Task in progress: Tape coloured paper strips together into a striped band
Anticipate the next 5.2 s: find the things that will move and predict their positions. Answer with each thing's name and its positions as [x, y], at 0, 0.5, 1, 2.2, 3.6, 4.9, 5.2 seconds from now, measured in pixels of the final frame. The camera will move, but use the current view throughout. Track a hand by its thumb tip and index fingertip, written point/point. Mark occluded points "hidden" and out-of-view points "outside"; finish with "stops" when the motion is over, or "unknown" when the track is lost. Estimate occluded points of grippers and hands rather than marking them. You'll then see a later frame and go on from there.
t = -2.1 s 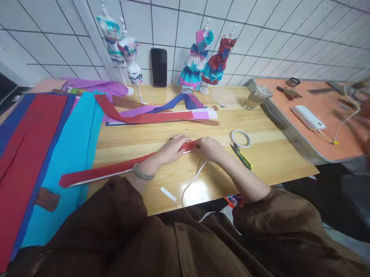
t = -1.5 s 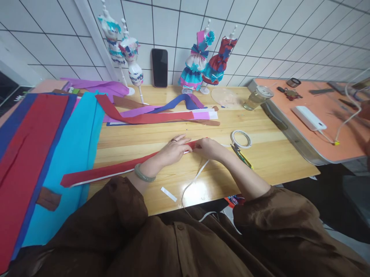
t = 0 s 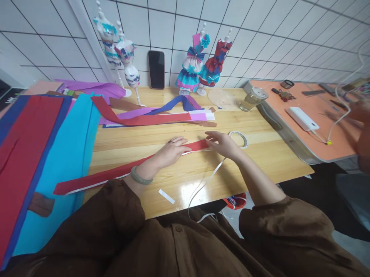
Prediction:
long white tape backing strip: [191, 199] [186, 189] [186, 187] [187, 190] [187, 190] [191, 195] [191, 193]
right hand: [209, 143]/[205, 134] [221, 147]/[212, 146] [218, 154]/[213, 151] [218, 151]/[212, 150] [211, 149]/[215, 153] [210, 148]/[216, 149] [213, 147]/[216, 149]

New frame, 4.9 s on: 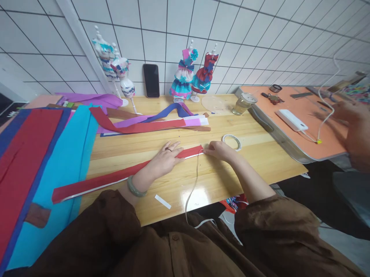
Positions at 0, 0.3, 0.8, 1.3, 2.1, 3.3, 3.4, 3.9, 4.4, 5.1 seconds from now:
red paper strip with white taped edge: [129, 172] [131, 172] [133, 171] [139, 169] [168, 158] [159, 158] [159, 158] [158, 157] [159, 159] [156, 162]
long white tape backing strip: [188, 200] [188, 198] [189, 199] [189, 199] [202, 197] [196, 193] [198, 193] [198, 192] [190, 200] [190, 200]
left hand: [178, 160]/[185, 161] [177, 161]/[184, 161] [178, 164]/[183, 161] [127, 172]/[125, 158] [127, 176]/[124, 171] [105, 174]/[102, 165] [106, 174]/[104, 165] [108, 174]/[107, 166] [101, 175]/[100, 167] [86, 172]/[91, 166]
right hand: [205, 152]/[210, 152] [207, 151]/[211, 153] [209, 152]/[211, 154] [209, 152]/[211, 154] [225, 147]/[226, 147] [228, 144]/[226, 144] [225, 142]/[225, 143] [225, 140]/[228, 135] [230, 141]/[228, 135] [239, 152]/[239, 148]

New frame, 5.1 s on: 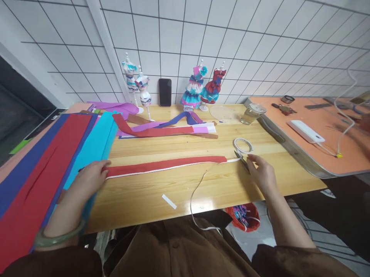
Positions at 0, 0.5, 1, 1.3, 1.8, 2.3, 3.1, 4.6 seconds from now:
red paper strip with white taped edge: [165, 164] [168, 166] [166, 167] [161, 167] [160, 168] stops
yellow and black thread snips: [245, 164] [253, 163] [260, 168] [259, 167] [259, 169] [264, 163] [249, 171] [272, 177]
left hand: [106, 167]/[110, 162] [214, 170]/[210, 160] [211, 168]/[206, 167] [207, 167]/[202, 166] [205, 167]/[201, 166] [209, 165]/[203, 166] [209, 165]/[201, 165] [205, 165]/[199, 164]
right hand: [247, 160]/[247, 156] [250, 169]/[248, 166] [251, 171]/[257, 162] [253, 171]/[257, 161] [264, 178]/[257, 172] [259, 168]/[254, 169] [230, 172]/[229, 176] [255, 174]/[251, 173]

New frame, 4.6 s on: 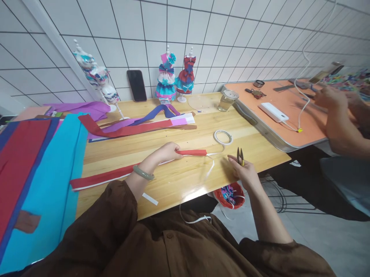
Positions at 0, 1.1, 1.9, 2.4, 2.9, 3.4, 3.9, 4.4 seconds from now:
red paper strip with white taped edge: [135, 168] [127, 166] [135, 158] [147, 156] [147, 161] [135, 167] stops
yellow and black thread snips: [240, 159] hidden [248, 154] stops
left hand: [183, 157]/[178, 158] [158, 158]/[162, 152] [158, 154]/[160, 142] [154, 156]/[157, 150] [154, 158]/[157, 151] [164, 175]/[169, 162] stops
right hand: [230, 159]/[228, 158] [229, 148]/[224, 144] [184, 178]/[174, 172] [208, 162]/[197, 158] [192, 152]/[191, 153] [193, 148]/[189, 145] [201, 195]/[201, 203] [193, 223]/[192, 223]

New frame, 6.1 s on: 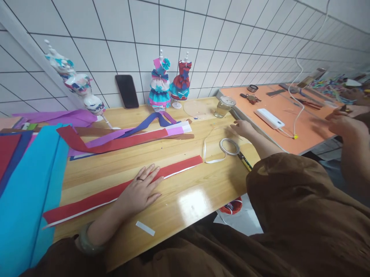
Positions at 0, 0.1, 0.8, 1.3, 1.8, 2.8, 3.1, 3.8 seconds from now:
left hand: [159, 194]/[163, 179] [159, 194]/[163, 179] [159, 196]/[164, 181] [159, 196]/[163, 181] [161, 195]/[165, 182] [161, 199]/[164, 184] [127, 213]/[130, 196] [31, 250]/[22, 223]

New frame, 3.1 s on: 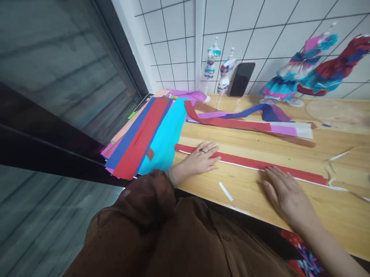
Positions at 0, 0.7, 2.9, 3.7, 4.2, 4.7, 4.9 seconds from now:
dark blue paper strip: [243, 114] [243, 114] [244, 111] [254, 107] [312, 135] [290, 163] [255, 173]
left hand: [217, 169]/[221, 160] [168, 154]/[169, 140] [213, 138]/[214, 135] [223, 133]/[225, 125] [261, 131]/[271, 113] [212, 144]/[231, 129] [196, 158]/[212, 147]
right hand: [264, 186]/[262, 172] [232, 168]/[227, 157] [267, 122]/[269, 119] [310, 93]/[302, 91] outside outside [338, 209]/[333, 195]

